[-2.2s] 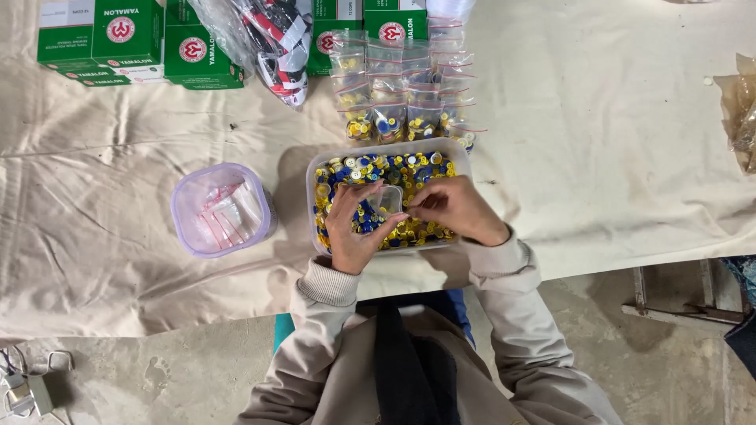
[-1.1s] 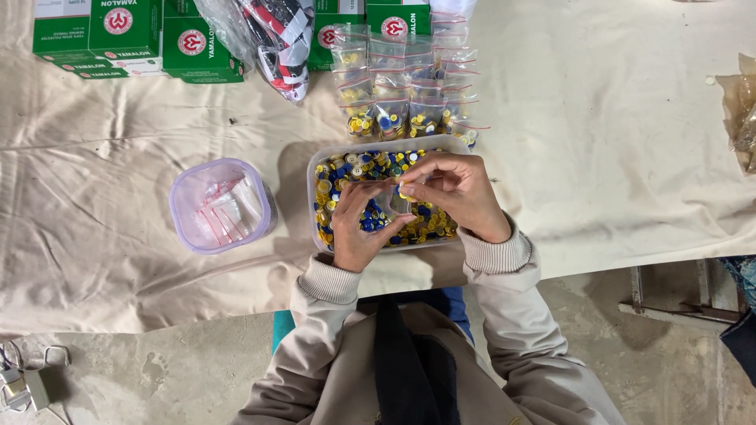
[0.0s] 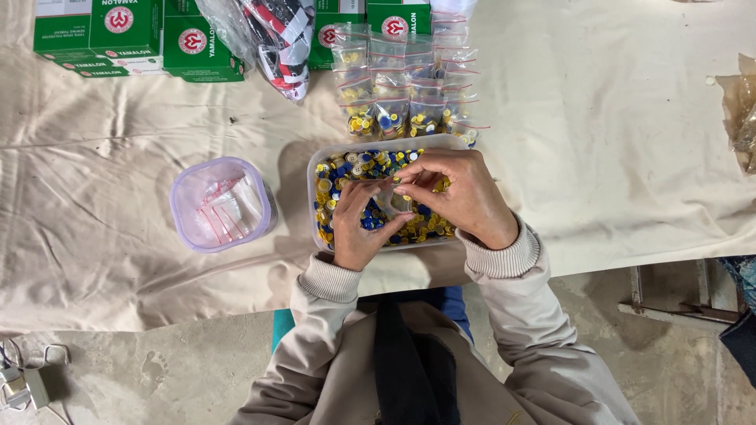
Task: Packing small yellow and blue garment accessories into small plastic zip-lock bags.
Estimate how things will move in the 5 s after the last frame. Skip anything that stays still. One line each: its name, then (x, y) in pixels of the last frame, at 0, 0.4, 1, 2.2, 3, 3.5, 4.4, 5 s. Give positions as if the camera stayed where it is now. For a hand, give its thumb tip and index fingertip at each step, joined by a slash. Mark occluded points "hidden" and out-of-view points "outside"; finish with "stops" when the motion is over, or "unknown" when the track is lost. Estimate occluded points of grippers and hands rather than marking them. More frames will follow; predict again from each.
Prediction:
small clear zip-lock bag: (396, 201) (396, 201) (383, 196) (391, 200) (392, 200) (375, 194) (386, 197) (392, 200)
left hand: (410, 210)/(391, 185) (410, 211)/(391, 186) (400, 206)/(378, 180) (407, 208)/(386, 180) (406, 208)/(386, 181) (390, 201)/(366, 180) (400, 206)/(378, 178) (406, 210)/(387, 181)
right hand: (398, 189)/(397, 180) (400, 184)/(396, 176) (412, 166)/(406, 162) (420, 196)/(416, 189) (405, 200)/(398, 184) (398, 215)/(398, 212) (418, 202)/(412, 187) (412, 201)/(400, 184)

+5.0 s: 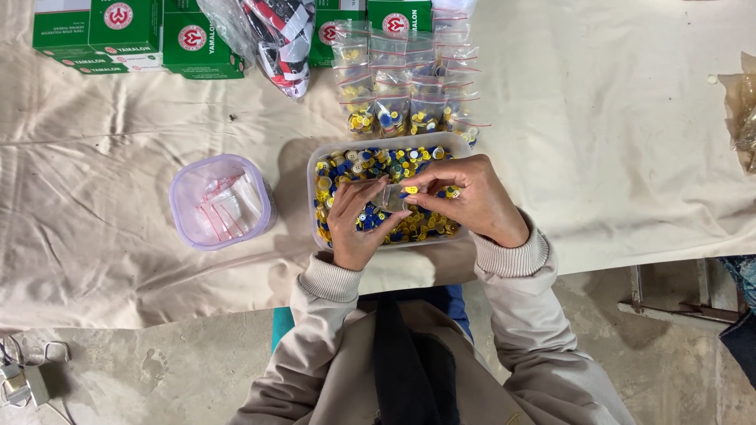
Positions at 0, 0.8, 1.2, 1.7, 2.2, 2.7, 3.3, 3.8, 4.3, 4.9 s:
small clear zip-lock bag: (392, 198) (390, 199) (386, 198) (378, 189) (381, 191) (392, 195) stops
left hand: (406, 208)/(387, 179) (405, 206)/(388, 180) (406, 208)/(388, 180) (394, 199)/(370, 172) (397, 201)/(374, 173) (403, 205)/(386, 176) stops
right hand: (411, 199)/(400, 182) (407, 201)/(395, 193) (392, 202)/(386, 183) (406, 201)/(405, 194) (391, 212)/(393, 209) (421, 194)/(418, 182) (411, 194)/(403, 184) (401, 198)/(394, 183) (421, 200)/(422, 197) (400, 233)/(406, 222)

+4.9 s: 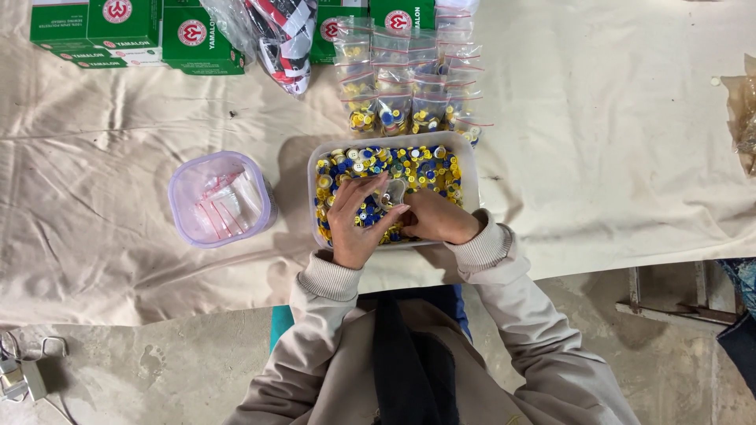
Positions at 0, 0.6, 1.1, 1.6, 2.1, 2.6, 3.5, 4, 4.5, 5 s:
pinch of yellow and blue buttons: hidden (424, 188) (412, 189) (410, 194) (405, 189) (400, 187) hidden hidden hidden hidden
right hand: (400, 232)/(406, 221) (426, 194)/(420, 182) (409, 196)/(403, 182) (408, 200)/(398, 185) (403, 196)/(393, 182) (394, 193)/(387, 180) (389, 200)/(389, 186) (395, 229)/(401, 222) (394, 226)/(398, 220) (420, 190)/(415, 183)

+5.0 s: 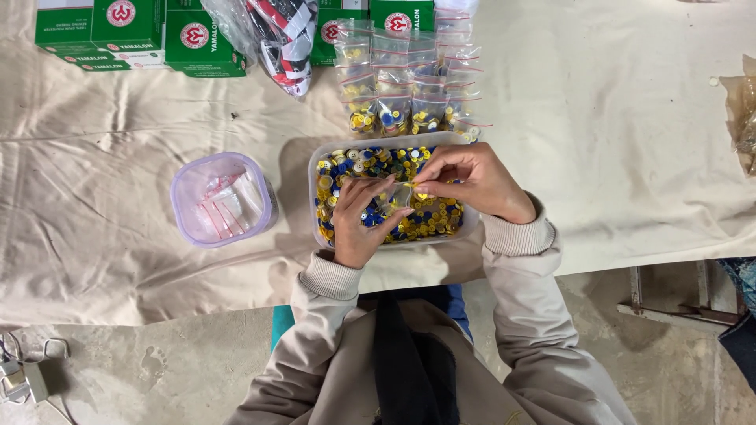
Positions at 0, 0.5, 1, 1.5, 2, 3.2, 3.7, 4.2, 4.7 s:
left hand: (408, 205)/(393, 177) (405, 205)/(393, 181) (407, 205)/(393, 178) (398, 200)/(376, 175) (398, 199)/(376, 173) (404, 202)/(385, 181) (400, 201)/(381, 176) stops
right hand: (419, 189)/(415, 182) (405, 188)/(403, 180) (402, 190)/(405, 182) (412, 192)/(409, 189) (390, 223)/(398, 216) (394, 198)/(396, 183) (410, 179)/(405, 169) (392, 234)/(405, 228) (411, 200)/(409, 195)

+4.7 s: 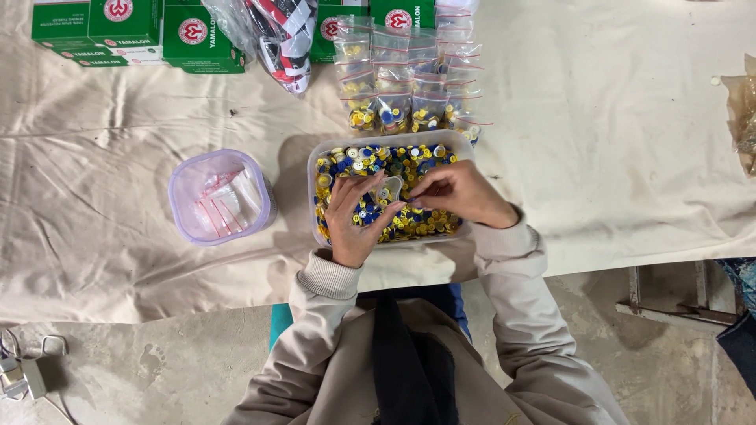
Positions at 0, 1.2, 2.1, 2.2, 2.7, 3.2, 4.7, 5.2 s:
right hand: (410, 199)/(408, 194) (405, 193)/(405, 179) (392, 191)/(393, 181) (389, 192)/(392, 182) (410, 177)/(407, 172) (386, 222)/(400, 216) (402, 188)/(398, 179) (397, 190)/(395, 183)

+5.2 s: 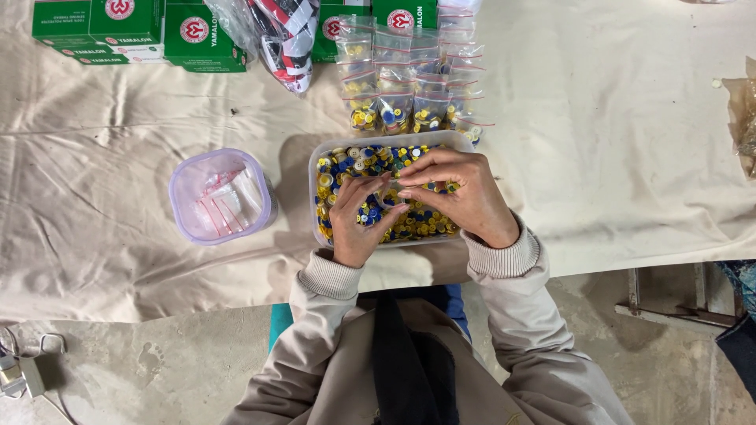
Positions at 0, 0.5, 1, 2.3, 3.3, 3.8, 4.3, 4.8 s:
left hand: (404, 200)/(388, 178) (396, 198)/(373, 172) (398, 197)/(375, 170) (409, 205)/(392, 183) (408, 204)/(391, 179) stops
right hand: (400, 191)/(397, 184) (405, 174)/(403, 165) (392, 198)/(392, 194) (408, 196)/(404, 187) (410, 192)/(400, 178) (411, 204)/(400, 186) (407, 198)/(405, 194) (407, 195)/(401, 179)

